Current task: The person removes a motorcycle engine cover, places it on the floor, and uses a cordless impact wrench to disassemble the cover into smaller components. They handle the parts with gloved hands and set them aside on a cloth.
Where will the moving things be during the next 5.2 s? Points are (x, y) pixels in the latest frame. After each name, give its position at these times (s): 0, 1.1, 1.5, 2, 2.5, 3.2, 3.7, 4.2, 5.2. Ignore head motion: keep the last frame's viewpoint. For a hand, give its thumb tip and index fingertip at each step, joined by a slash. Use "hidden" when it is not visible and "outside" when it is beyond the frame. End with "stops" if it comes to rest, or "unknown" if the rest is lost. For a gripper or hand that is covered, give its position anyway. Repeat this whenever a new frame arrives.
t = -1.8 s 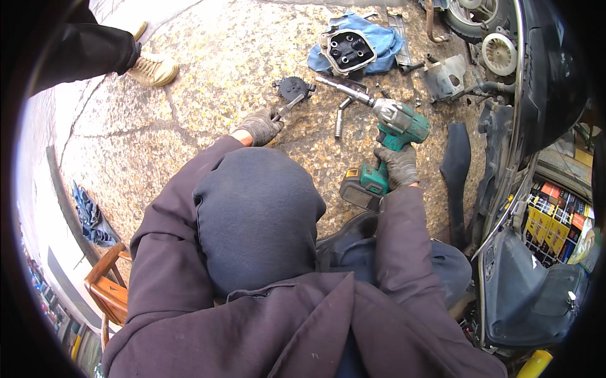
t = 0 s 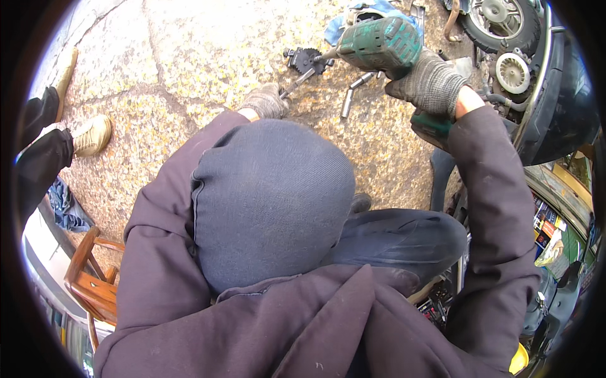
green cordless impact wrench: (390, 61) (390, 66) (404, 80) (402, 79) (402, 129) (309, 163) (318, 158) stops
pliers with yellow handles: (292, 86) (292, 83) (292, 82) (292, 79) (289, 82) (263, 98) (253, 106) (285, 115) (300, 112)
long steel socket extension: (327, 56) (318, 51) (328, 53) (325, 50) (343, 86) (343, 86) (320, 125) (317, 125) (357, 106)
left hand: (287, 103)/(277, 102) (283, 99)/(274, 97) (281, 99)/(273, 98) (280, 94)/(273, 94) (281, 104)/(272, 101) (265, 119)/(259, 110) (255, 124)/(252, 113) (280, 127)/(275, 115) (291, 120)/(290, 108)
right hand: (375, 85)/(380, 66) (373, 95)/(377, 68) (383, 103)/(386, 86) (376, 100)/(381, 90) (387, 137)/(377, 125) (302, 172)/(299, 162) (310, 150)/(315, 145) (318, 147)/(317, 140) (340, 113)/(335, 106)

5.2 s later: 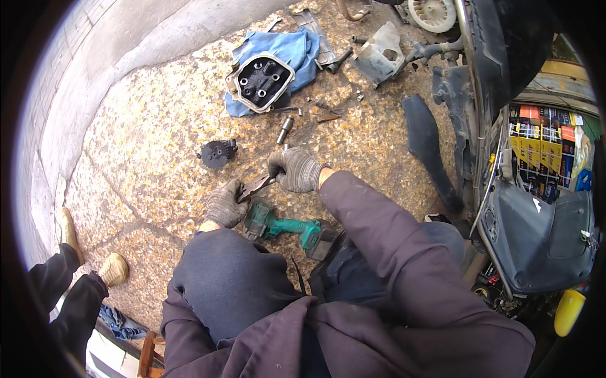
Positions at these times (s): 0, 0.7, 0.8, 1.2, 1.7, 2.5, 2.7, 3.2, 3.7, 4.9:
green cordless impact wrench: (282, 226) (282, 226) (282, 226) (282, 226) (282, 226) (282, 226) (282, 226) (271, 224) (266, 224) (298, 205)
pliers with yellow handles: (251, 189) (254, 186) (254, 184) (252, 190) (237, 193) (228, 198) (227, 193) (197, 179) (151, 175) (220, 160)
long steel socket extension: (265, 182) (257, 182) (258, 182) (254, 202) (238, 196) (231, 191) (230, 191) (213, 208) (176, 182) (230, 180)
left hand: (246, 200)/(240, 190) (253, 203)/(249, 192) (258, 201)/(253, 191) (259, 203)/(259, 191) (246, 208)/(243, 200) (238, 213)/(235, 207) (238, 210)/(236, 204) (213, 190)/(215, 188) (161, 168)/(168, 169) (233, 161)/(238, 160)
right hand: (279, 175)/(272, 171) (276, 165)/(274, 163) (275, 170)/(274, 168) (286, 144)/(282, 139) (304, 66)/(302, 64) (300, 79)/(300, 59) (307, 76)/(302, 55) (274, 230)/(279, 203) (272, 235)/(265, 214) (295, 207)/(296, 186)

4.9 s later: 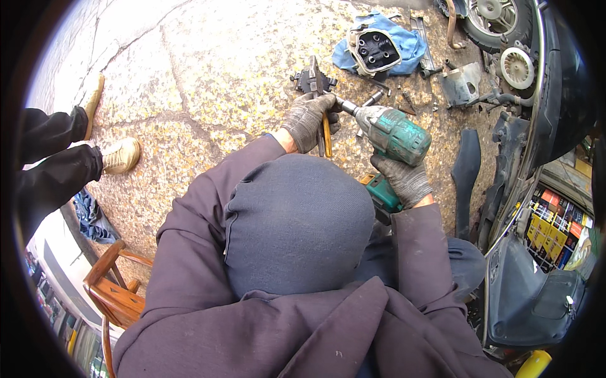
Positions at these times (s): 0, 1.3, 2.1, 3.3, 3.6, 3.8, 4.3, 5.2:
green cordless impact wrench: (393, 151) (395, 113) (396, 60) (388, 140) (391, 135) (397, 109) (344, 65) (371, 69)
pliers with yellow handles: (317, 90) (303, 110) (294, 110) (302, 113) (302, 111) (306, 113) (313, 117) (306, 109)
long steel socket extension: (339, 102) (331, 82) (329, 76) (339, 95) (338, 90) (331, 82) (307, 82) (316, 77)
left hand: (331, 96)/(333, 99) (308, 130)/(311, 130) (300, 131)/(302, 131) (307, 133)/(307, 131) (306, 134)/(307, 130) (307, 135)/(308, 131) (312, 137)/(312, 138) (308, 129)/(302, 130)
right hand: (372, 160)/(377, 145) (381, 134)/(387, 111) (396, 85)/(394, 74) (379, 148)/(373, 142) (378, 142)/(377, 133) (380, 125)/(387, 106) (366, 80)/(362, 60) (340, 75)/(337, 67)

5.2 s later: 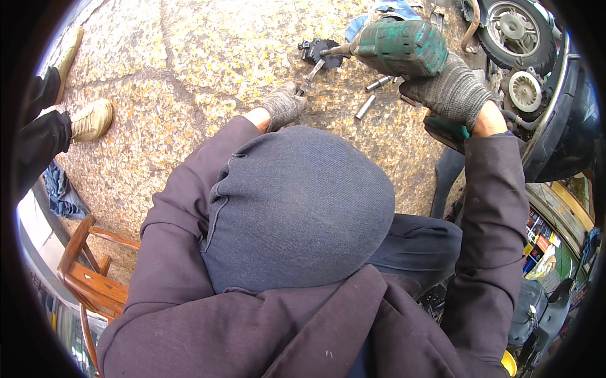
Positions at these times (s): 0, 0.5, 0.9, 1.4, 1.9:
green cordless impact wrench: (409, 61) (410, 64) (410, 58) (407, 62) (422, 91)
black gear assembly: (324, 53) (324, 53) (321, 52) (315, 44) (318, 45)
left hand: (307, 103)/(299, 103) (299, 101)/(292, 100) (297, 102)/(293, 100) (298, 95)/(291, 92) (297, 96)/(291, 92)
right hand: (364, 55)/(362, 46) (364, 51)/(362, 47) (375, 57)/(371, 51) (402, 85)/(400, 65) (402, 110)/(401, 98)

